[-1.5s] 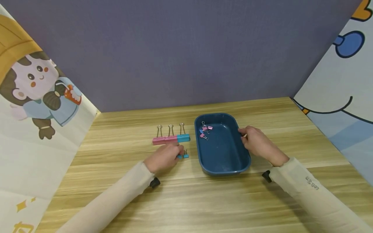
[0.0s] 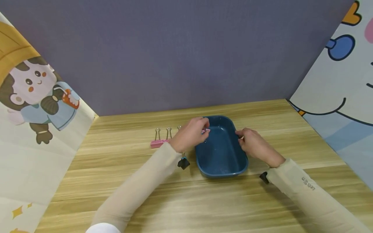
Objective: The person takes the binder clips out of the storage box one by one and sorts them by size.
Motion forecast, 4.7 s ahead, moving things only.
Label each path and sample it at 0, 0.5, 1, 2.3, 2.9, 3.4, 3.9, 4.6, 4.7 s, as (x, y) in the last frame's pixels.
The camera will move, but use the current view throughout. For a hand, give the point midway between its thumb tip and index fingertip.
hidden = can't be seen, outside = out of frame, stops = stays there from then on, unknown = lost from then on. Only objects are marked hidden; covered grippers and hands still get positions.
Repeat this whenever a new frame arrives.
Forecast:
left hand: (210, 130) (216, 123) (213, 128) (217, 131) (217, 132) (216, 129) (216, 133) stops

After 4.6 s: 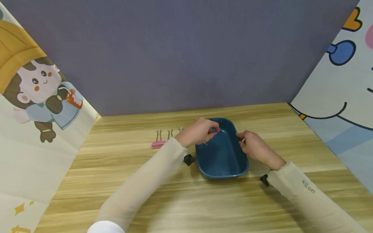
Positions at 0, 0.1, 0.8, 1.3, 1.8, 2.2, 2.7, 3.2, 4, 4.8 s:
small pink binder clip: (210, 131) (209, 132) (187, 139) (170, 151) (172, 156) (173, 160) stops
left hand: (219, 134) (218, 135) (192, 144) (174, 155) (173, 162) (173, 163) (177, 157) (193, 143) (211, 138) (206, 142)

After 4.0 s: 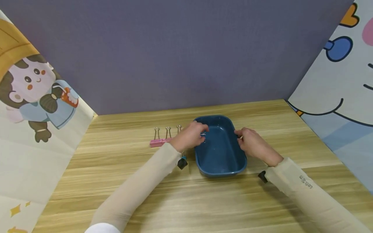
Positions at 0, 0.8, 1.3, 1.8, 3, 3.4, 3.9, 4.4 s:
left hand: (209, 136) (204, 139) (205, 136) (206, 135) (216, 134) (203, 130) (176, 130) (166, 150)

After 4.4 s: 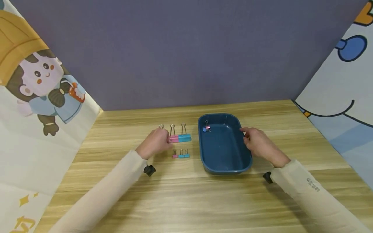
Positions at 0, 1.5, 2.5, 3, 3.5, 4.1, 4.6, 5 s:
left hand: (170, 147) (172, 155) (207, 124) (217, 125) (218, 128) (219, 127) (219, 129) (218, 131)

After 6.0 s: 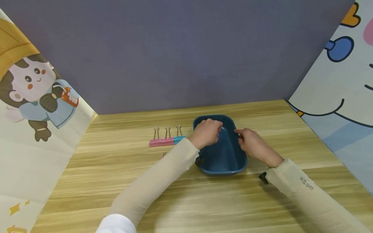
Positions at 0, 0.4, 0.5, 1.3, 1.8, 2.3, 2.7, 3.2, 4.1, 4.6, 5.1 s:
small pink binder clip: (220, 129) (202, 135) (198, 135) (163, 148) (158, 157) (158, 158) hidden hidden hidden hidden hidden
left hand: (218, 135) (202, 137) (197, 138) (166, 151) (157, 158) (158, 160) (167, 153) (181, 145) (204, 133) (213, 127) (216, 124)

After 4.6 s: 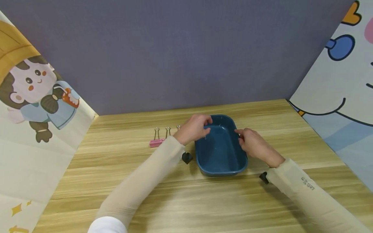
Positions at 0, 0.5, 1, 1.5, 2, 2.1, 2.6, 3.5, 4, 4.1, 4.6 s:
small blue binder clip: hidden hidden hidden hidden hidden hidden hidden hidden (203, 123) (194, 121) (160, 143)
left hand: (214, 127) (216, 124) (210, 132) (211, 128) (210, 131) (210, 132) (211, 134) (218, 131) (199, 124) (190, 124) (157, 148)

